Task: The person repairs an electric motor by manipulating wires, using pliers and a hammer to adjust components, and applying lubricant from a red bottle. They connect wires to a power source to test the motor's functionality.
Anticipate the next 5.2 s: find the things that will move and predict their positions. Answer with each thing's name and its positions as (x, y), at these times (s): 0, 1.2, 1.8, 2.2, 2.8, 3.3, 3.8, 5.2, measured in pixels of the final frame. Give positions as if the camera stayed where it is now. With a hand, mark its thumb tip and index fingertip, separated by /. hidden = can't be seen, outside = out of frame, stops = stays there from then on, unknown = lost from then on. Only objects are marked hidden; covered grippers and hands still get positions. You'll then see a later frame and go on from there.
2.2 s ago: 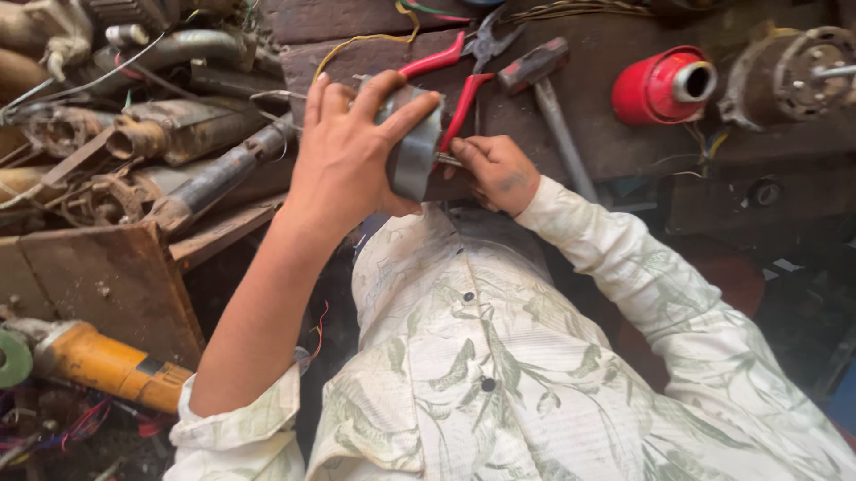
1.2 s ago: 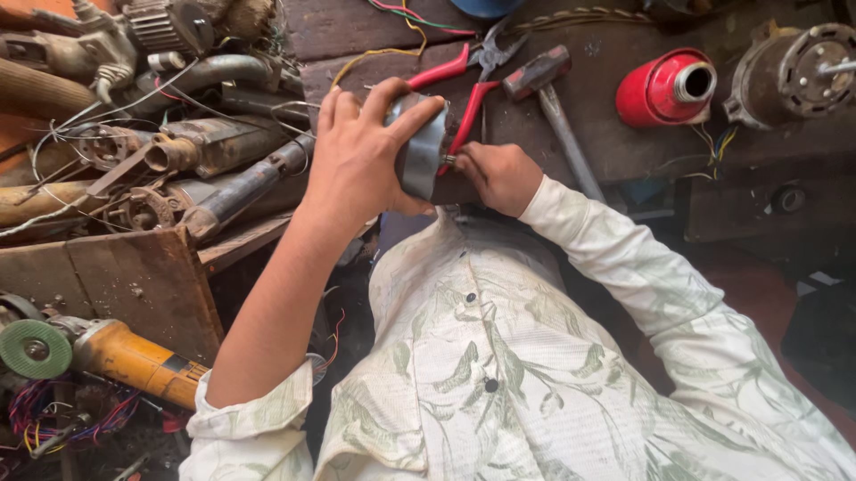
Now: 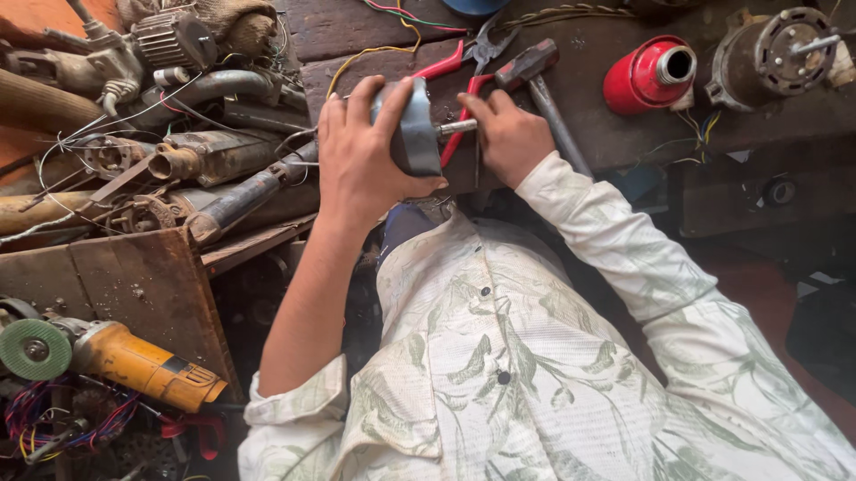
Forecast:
blue-grey electric motor with brown band: (401, 127) (401, 97) (319, 148) stops
dark power cable with red and black leads: hidden hidden hidden hidden hidden (466, 240) (460, 246) (491, 378)
left hand: (432, 187)/(407, 81) (420, 167)/(403, 128) (386, 247)/(346, 223) (300, 306)/(276, 303) (278, 419)/(270, 422) (314, 403)/(306, 401) unknown
right hand: (478, 125)/(464, 99) (479, 74)/(472, 34) (525, 203)/(521, 191) (493, 330)/(482, 329) (474, 307)/(476, 286) (474, 245)/(473, 225) (452, 256)/(446, 241) (411, 412)/(398, 401)

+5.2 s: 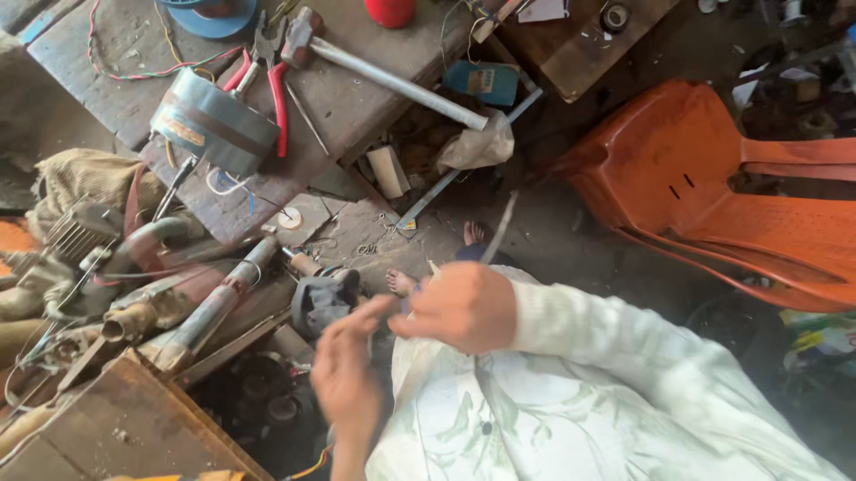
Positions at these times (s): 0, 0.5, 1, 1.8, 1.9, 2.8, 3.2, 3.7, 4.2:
dark power cable with red and black leads: (492, 247) (363, 372) (433, 275) (458, 304) (456, 295) (513, 235) (323, 216) (354, 228) (367, 224)
left hand: (339, 349)/(358, 337) outside outside (336, 345)/(356, 331) (334, 340)/(353, 326) (244, 293)/(258, 286) (209, 284)/(221, 272) (208, 291)/(165, 279) (196, 290)/(188, 278)
right hand: (437, 316)/(418, 311) (601, 238)/(596, 232) (773, 141)/(731, 122) (537, 179)/(543, 176) (565, 183)/(574, 183) (790, 139)/(784, 123) (626, 84)/(622, 67) (554, 67)/(552, 51) (521, 73)/(516, 76)

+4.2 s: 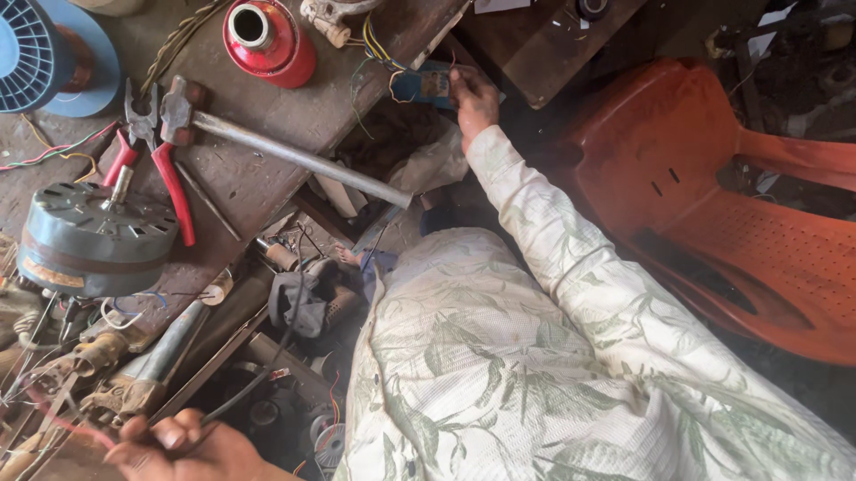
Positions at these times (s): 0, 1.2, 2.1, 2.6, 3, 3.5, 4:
dark power cable with red and black leads: (292, 321) (300, 312) (295, 311) stops
left hand: (115, 465)/(110, 439) (139, 441)/(161, 427) (143, 440)/(162, 427) (150, 437)/(168, 424) (153, 436)/(168, 420) (152, 439)/(166, 424) (155, 447)/(167, 429)
right hand: (454, 73)/(450, 73) (446, 57)/(446, 67) (445, 40)/(443, 59) (443, 41)/(447, 62) (444, 46)/(445, 46) (443, 38)/(444, 39) (436, 34)/(449, 29)

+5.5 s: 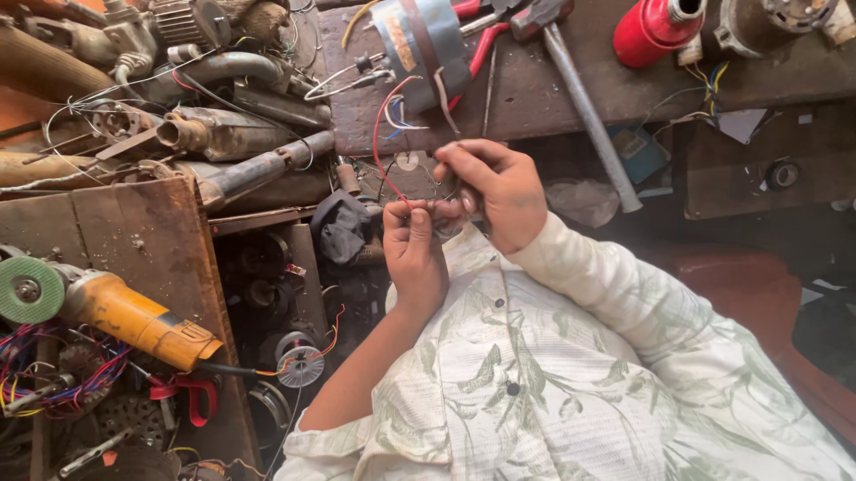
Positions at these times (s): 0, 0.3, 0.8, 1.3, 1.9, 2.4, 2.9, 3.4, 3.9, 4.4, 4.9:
dark power cable with red and black leads: (431, 203) (447, 208) (458, 214) (461, 212) (460, 213) (455, 213) (449, 204) (451, 202) (454, 199) stops
left hand: (418, 210)/(422, 205) (406, 202)/(402, 185) (397, 197)/(407, 175) (402, 193)/(411, 181) (411, 189)/(419, 177) (394, 195)/(402, 191) (396, 183)/(403, 180) (397, 175)/(403, 171) stops
right hand: (458, 154)/(442, 153) (496, 185)/(483, 159) (494, 179)/(484, 158) (498, 169)/(488, 155) (493, 167)/(484, 152) (497, 159)/(490, 145) (495, 159)/(488, 146) (495, 159)/(489, 148) (495, 159)/(489, 148) (496, 158)/(490, 146) (503, 156)/(497, 141)

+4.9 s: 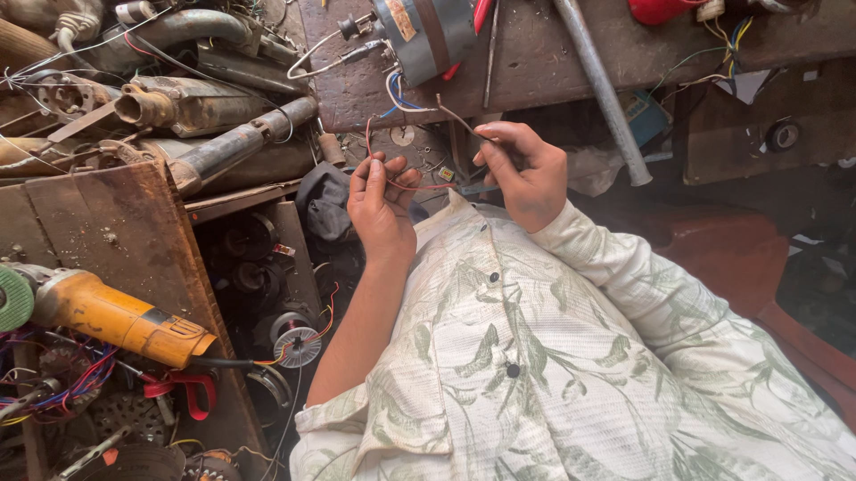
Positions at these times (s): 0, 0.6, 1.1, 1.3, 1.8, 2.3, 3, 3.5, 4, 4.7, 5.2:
left hand: (373, 165)/(380, 157) (376, 166)/(382, 159) (377, 166)/(383, 157) (379, 166)/(383, 157) (380, 167)/(385, 158) (381, 166)/(385, 157) (380, 167)/(386, 159) (379, 161)/(384, 153) (383, 163)/(387, 155) (383, 176)/(390, 172) (426, 197)/(434, 186)
right hand: (487, 148)/(480, 131) (483, 154)/(475, 139) (489, 153)/(483, 137) (485, 156)/(479, 139) (482, 158)/(475, 140) (484, 154)/(476, 137) (481, 153)/(474, 136) (479, 154)/(472, 137) (479, 155)/(472, 138) (488, 161)/(486, 143) (459, 212)/(457, 199)

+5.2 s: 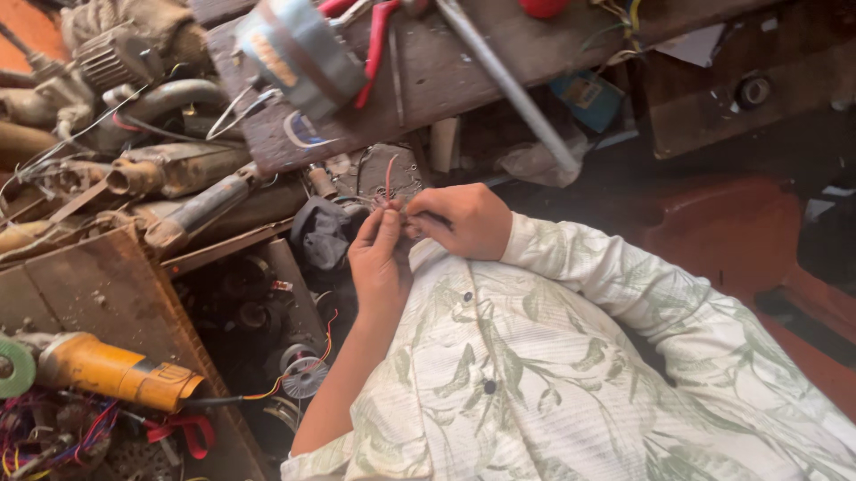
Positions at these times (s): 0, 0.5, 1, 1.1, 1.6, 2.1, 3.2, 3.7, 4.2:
blue-grey electric motor with brown band: (300, 56) (300, 56) (300, 56) (300, 56) (300, 56) (302, 35) (329, 37) stops
dark power cable with red and black leads: (399, 208) (420, 223) (412, 234) (409, 256) (412, 316) (412, 316) hidden hidden hidden
left hand: (390, 213)/(398, 201) (358, 237)/(363, 232) (305, 312)/(307, 305) (308, 344)/(313, 338) (424, 350)/(426, 352) (280, 43)/(253, 18) outside stops
right hand: (416, 224)/(411, 212) (619, 174)/(620, 167) (632, 145)/(639, 132) (646, 185)/(653, 177) (623, 243)/(636, 237) (386, 29)/outside (389, 48)/(391, 49) (395, 50)/(404, 69) (401, 49)/(398, 70)

